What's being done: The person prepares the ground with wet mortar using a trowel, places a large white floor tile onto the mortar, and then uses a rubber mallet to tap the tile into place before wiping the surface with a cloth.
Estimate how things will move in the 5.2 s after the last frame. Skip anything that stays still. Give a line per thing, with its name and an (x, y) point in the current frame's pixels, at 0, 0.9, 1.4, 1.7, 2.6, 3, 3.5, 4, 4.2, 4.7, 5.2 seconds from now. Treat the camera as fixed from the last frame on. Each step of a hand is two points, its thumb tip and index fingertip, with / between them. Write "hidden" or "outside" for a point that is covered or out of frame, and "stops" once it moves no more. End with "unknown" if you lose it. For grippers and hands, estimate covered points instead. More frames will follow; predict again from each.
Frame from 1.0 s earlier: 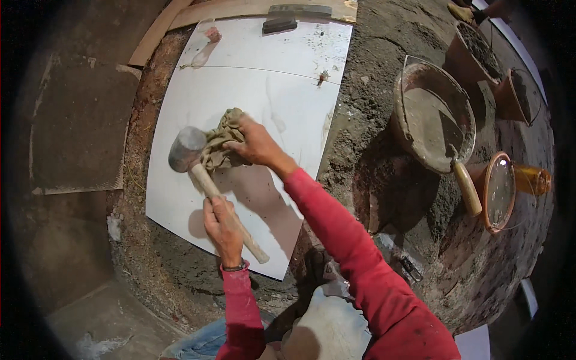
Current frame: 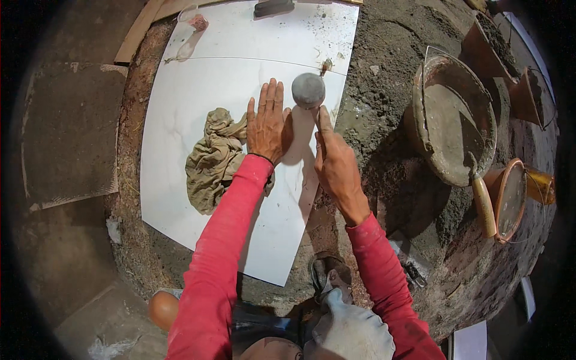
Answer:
rubber mallet with wooden handle: (313, 103) (310, 97) (318, 112) (329, 181) (341, 182) (338, 183) (346, 184) (343, 184) (339, 183) (347, 178) (335, 183)
dirty olive cloth: (216, 160) (216, 160) (216, 160) (235, 154) (239, 73) (273, 73) (253, 86) (279, 89) (265, 90) (197, 84) (177, 82)
left hand: (287, 111)/(282, 84) (287, 113)/(279, 84) (284, 110)/(276, 83) (246, 155)/(222, 124) (253, 81)/(245, 59) (308, 81)/(294, 68) (282, 96)/(290, 61) (317, 105)/(324, 71) (303, 101)/(307, 65) (215, 71)/(201, 55) (202, 70)/(191, 56)
right hand: (321, 144)/(324, 109) (317, 134)/(321, 102) (319, 150)/(320, 117) (332, 208)/(339, 183) (343, 214)/(351, 188) (340, 217)/(346, 193) (347, 217)/(358, 187) (345, 218)/(353, 191) (341, 219)/(349, 193) (347, 208)/(356, 184) (337, 211)/(347, 185)

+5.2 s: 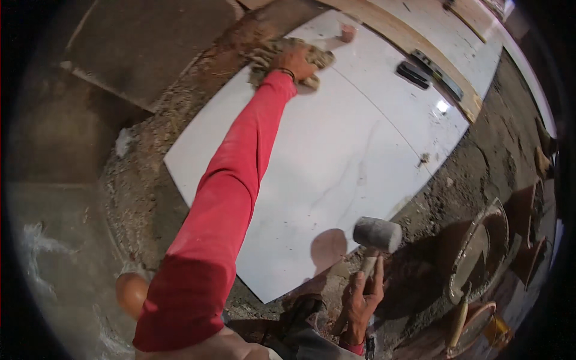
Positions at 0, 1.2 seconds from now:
rubber mallet with wooden handle: (373, 250) (399, 294)
dirty olive cloth: (286, 63) (341, 164)
left hand: (320, 73)/(317, 52) (365, 193)/(382, 178)
right hand: (361, 272)/(379, 256) (383, 313)/(403, 293)

